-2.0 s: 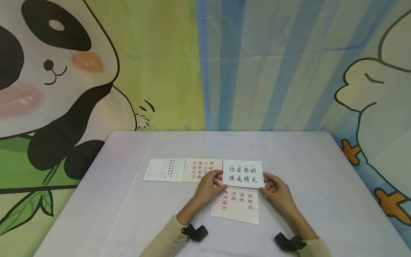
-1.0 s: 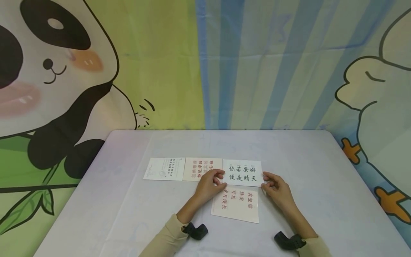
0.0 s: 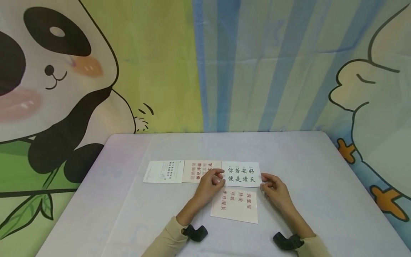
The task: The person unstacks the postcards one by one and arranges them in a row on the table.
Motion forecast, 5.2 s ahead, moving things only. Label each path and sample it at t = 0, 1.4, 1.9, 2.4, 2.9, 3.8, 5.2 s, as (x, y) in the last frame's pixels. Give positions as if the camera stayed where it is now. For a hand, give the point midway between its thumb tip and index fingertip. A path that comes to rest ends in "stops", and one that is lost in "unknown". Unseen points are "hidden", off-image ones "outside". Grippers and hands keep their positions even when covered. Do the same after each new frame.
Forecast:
left hand: (223, 178) (218, 190) (213, 195) (213, 201) (215, 203) (214, 201) (217, 200)
right hand: (261, 181) (258, 189) (258, 196) (258, 201) (257, 202) (258, 201) (254, 203)

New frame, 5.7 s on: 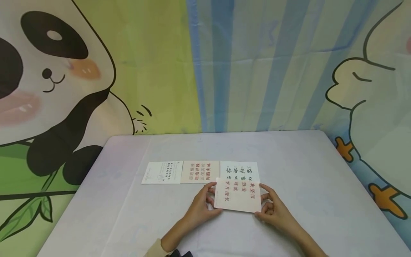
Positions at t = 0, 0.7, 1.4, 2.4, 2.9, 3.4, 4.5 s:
cream postcard with red writing: (238, 195) (246, 191) (253, 186) (263, 181) (269, 179) (274, 176) (281, 176)
left hand: (218, 198) (226, 193) (234, 190) (243, 186) (248, 184) (253, 182) (261, 182)
right hand: (256, 201) (265, 196) (273, 193) (282, 190) (288, 188) (294, 187) (302, 187)

